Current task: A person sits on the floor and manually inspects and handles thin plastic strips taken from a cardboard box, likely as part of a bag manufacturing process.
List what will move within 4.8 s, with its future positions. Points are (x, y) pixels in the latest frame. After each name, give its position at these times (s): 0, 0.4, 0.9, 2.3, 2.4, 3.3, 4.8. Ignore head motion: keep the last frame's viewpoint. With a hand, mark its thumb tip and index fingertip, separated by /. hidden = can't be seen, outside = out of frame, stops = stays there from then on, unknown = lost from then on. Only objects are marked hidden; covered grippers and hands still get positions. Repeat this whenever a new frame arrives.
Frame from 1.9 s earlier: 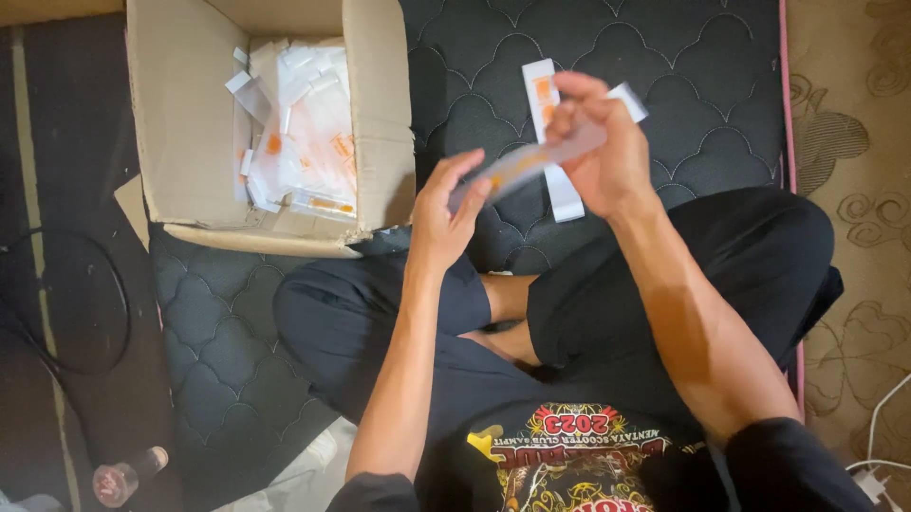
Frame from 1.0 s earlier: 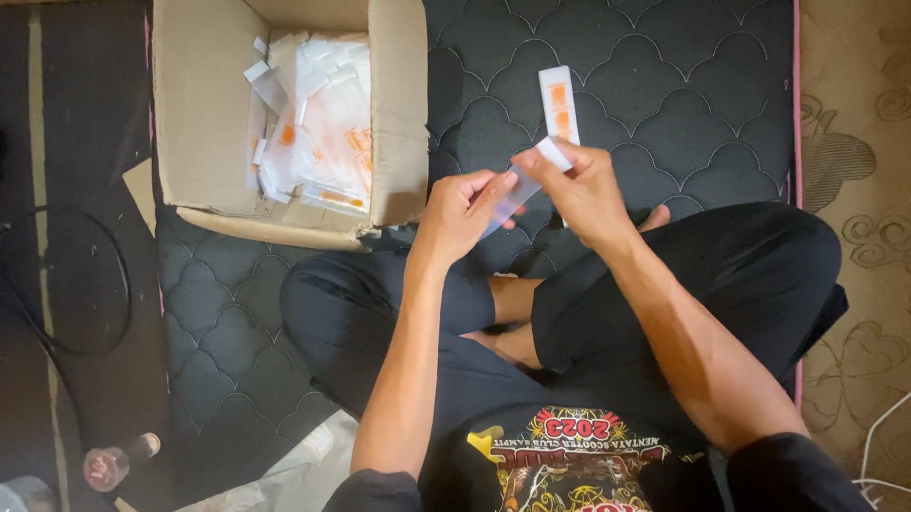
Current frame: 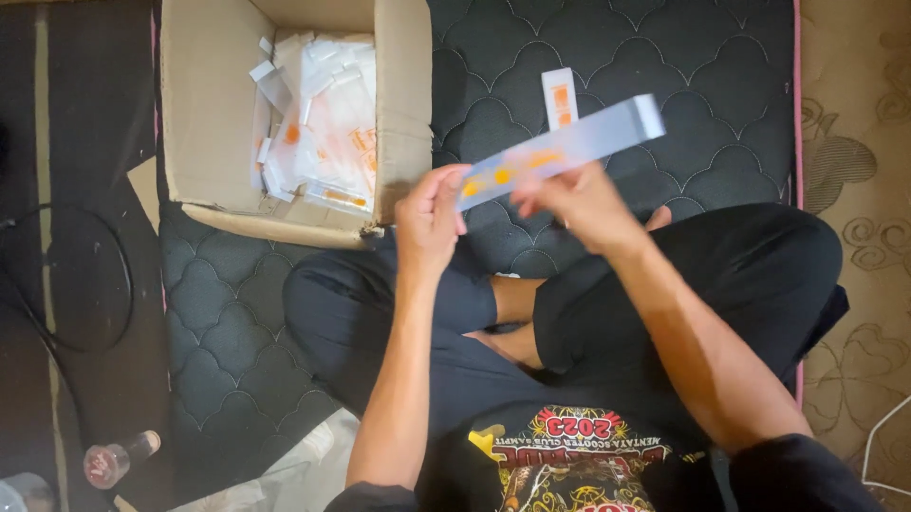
translucent plastic strip with orange print: (555, 151) (549, 157) (525, 151) (535, 145) (539, 140) (518, 158) (549, 171)
left hand: (455, 175)/(469, 169) (454, 180)/(469, 169) (427, 183)/(444, 179) (438, 176)/(453, 167) (435, 172)/(450, 160) (420, 182)/(433, 171) (502, 192)/(507, 190)
right hand: (520, 190)/(521, 177) (525, 154)/(503, 172) (594, 108)/(572, 106) (609, 100)/(584, 104) (611, 104)/(579, 105) (579, 119)/(568, 106) (621, 102)/(619, 100)

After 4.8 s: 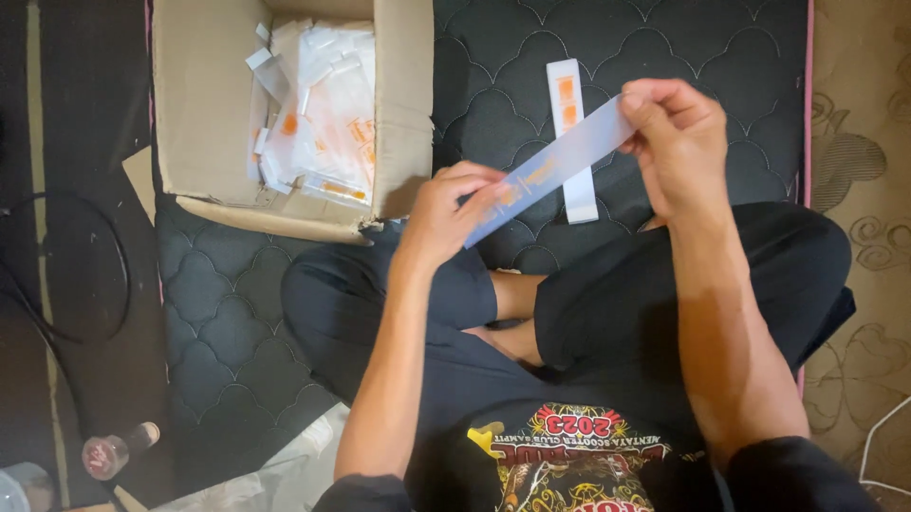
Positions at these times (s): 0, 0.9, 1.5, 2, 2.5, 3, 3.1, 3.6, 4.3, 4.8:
translucent plastic strip with orange print: (552, 168) (564, 137) (525, 148) (529, 149) (523, 177) (542, 154) (539, 153) (548, 147) (529, 214) (495, 189)
left hand: (504, 190)/(509, 187) (464, 153)/(471, 158) (426, 169)/(433, 173) (427, 179)/(439, 175) (540, 168)/(530, 199) (458, 198)/(468, 206) (452, 195)/(464, 198) (438, 185)/(452, 176) (486, 183)/(492, 170) (391, 155)/(406, 150)
right hand: (627, 97)/(625, 95) (613, 140)/(535, 143) (603, 102)/(587, 125) (607, 101)/(598, 102) (561, 138)/(556, 133) (621, 93)/(612, 97) (618, 94)/(610, 103) (656, 81)/(621, 124) (501, 174)/(497, 190) (534, 184)/(533, 194)

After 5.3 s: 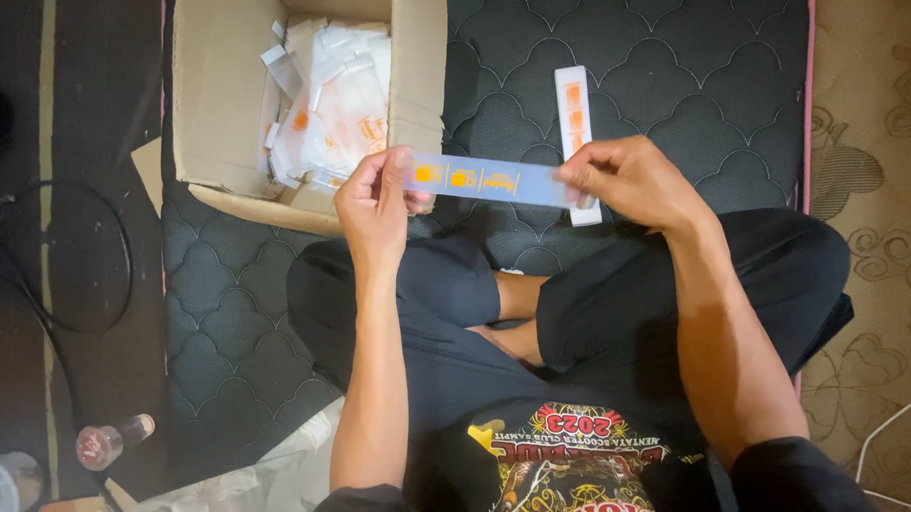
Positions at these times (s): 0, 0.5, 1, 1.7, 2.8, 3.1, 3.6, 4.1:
translucent plastic strip with orange print: (501, 182) (517, 195) (516, 202) (555, 163) (539, 168) (541, 167) (577, 137) (580, 142)
left hand: (399, 155)/(411, 155) (525, 161)/(527, 137) (530, 155)/(530, 153) (487, 203)/(492, 205) (468, 199)/(476, 206) (472, 199)/(487, 196) (562, 219)/(552, 169) (568, 184)/(550, 156)
right hand: (559, 173)/(557, 184) (530, 193)/(528, 185) (545, 161)/(544, 153) (646, 86)/(634, 99) (608, 112)/(595, 112) (607, 109)/(601, 110) (586, 122)/(608, 91) (581, 131)/(587, 117)

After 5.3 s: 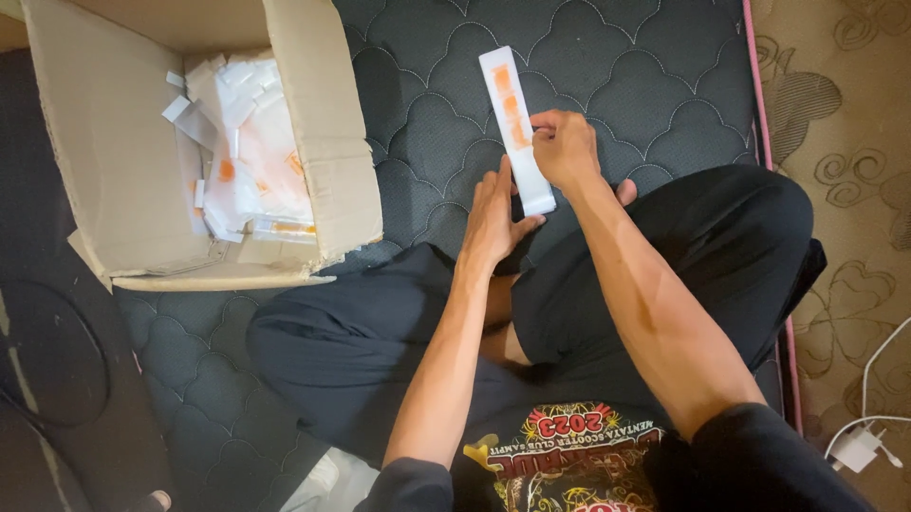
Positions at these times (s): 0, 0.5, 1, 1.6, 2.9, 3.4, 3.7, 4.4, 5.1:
translucent plastic strip with orange print: (517, 131) (515, 131) (497, 145) stops
translucent plastic strip with orange print: hidden hidden hidden hidden (452, 154) (476, 143) (476, 151) (480, 157) (462, 186)
left hand: (543, 226)/(504, 158) (547, 225)/(504, 157) (518, 211)/(475, 157) (314, 192)/(302, 185) (488, 242)/(475, 231) (447, 222)/(449, 219) (421, 216)/(424, 202) (419, 217)/(427, 205) (458, 162)/(463, 145)
right hand: (545, 132)/(531, 123) (543, 135)/(531, 121) (538, 124)/(533, 106) (313, 254)/(314, 234) (488, 128)/(461, 156) (501, 117)/(499, 127) (499, 116)/(498, 125) (519, 98)/(522, 102) (468, 156)/(476, 161)

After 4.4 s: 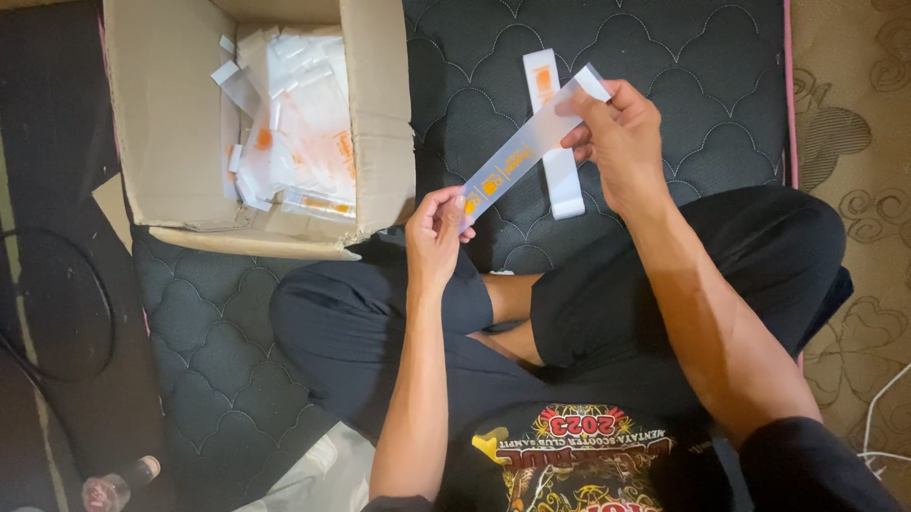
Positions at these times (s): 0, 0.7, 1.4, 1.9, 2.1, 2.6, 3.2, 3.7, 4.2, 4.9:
translucent plastic strip with orange print: (527, 146) (510, 170) (509, 161) (509, 171) (518, 151) (517, 151) (517, 152) (521, 151) (506, 155) (510, 154)
left hand: (457, 200)/(465, 191) (512, 144)/(517, 130) (431, 200)/(437, 193) (456, 197)/(461, 192) (445, 199)/(452, 195) (445, 198)/(450, 195) (451, 199)/(456, 200) (457, 200)/(459, 199) (486, 182)/(463, 142) (444, 212)/(441, 201)
right hand: (576, 90)/(577, 96) (520, 142)/(526, 148) (555, 113)/(554, 120) (449, 211)/(454, 219) (500, 144)/(496, 193) (558, 103)/(549, 126) (559, 110)/(539, 114) (559, 107)/(540, 114) (529, 130)/(527, 152) (558, 112)/(556, 120)

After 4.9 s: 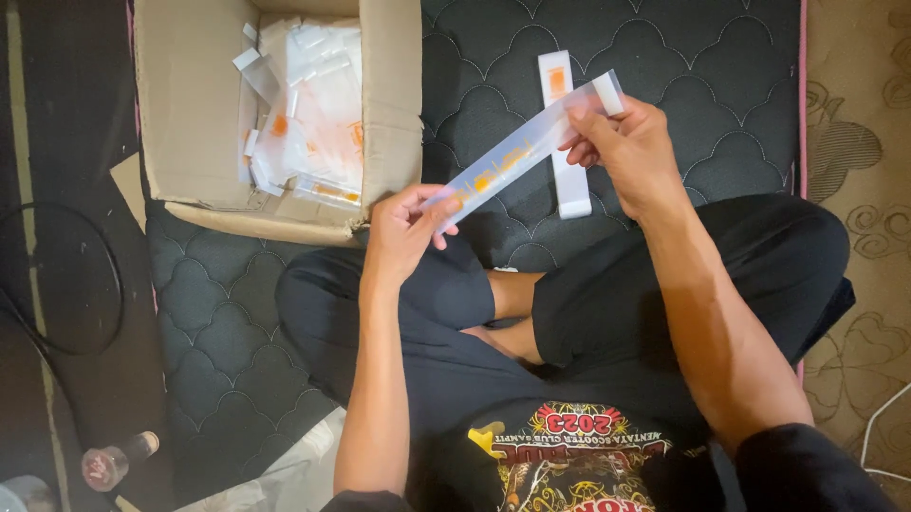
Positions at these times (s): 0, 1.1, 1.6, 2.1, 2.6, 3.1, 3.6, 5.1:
translucent plastic strip with orange print: (524, 148) (505, 156) (512, 191) (512, 182) (518, 164) (514, 159) (522, 189) (558, 149)
left hand: (456, 201)/(453, 192) (419, 186)/(423, 169) (441, 194)/(457, 189) (414, 189)/(433, 186) (433, 192)/(438, 176) (431, 193)/(435, 166) (522, 180)/(512, 149) (463, 174)/(474, 163)
right hand: (573, 109)/(571, 117) (564, 117)/(568, 136) (516, 160)/(517, 143) (560, 161)/(554, 165) (586, 131)/(555, 134) (597, 140)/(581, 77) (531, 169)/(530, 121) (478, 199)/(478, 224)

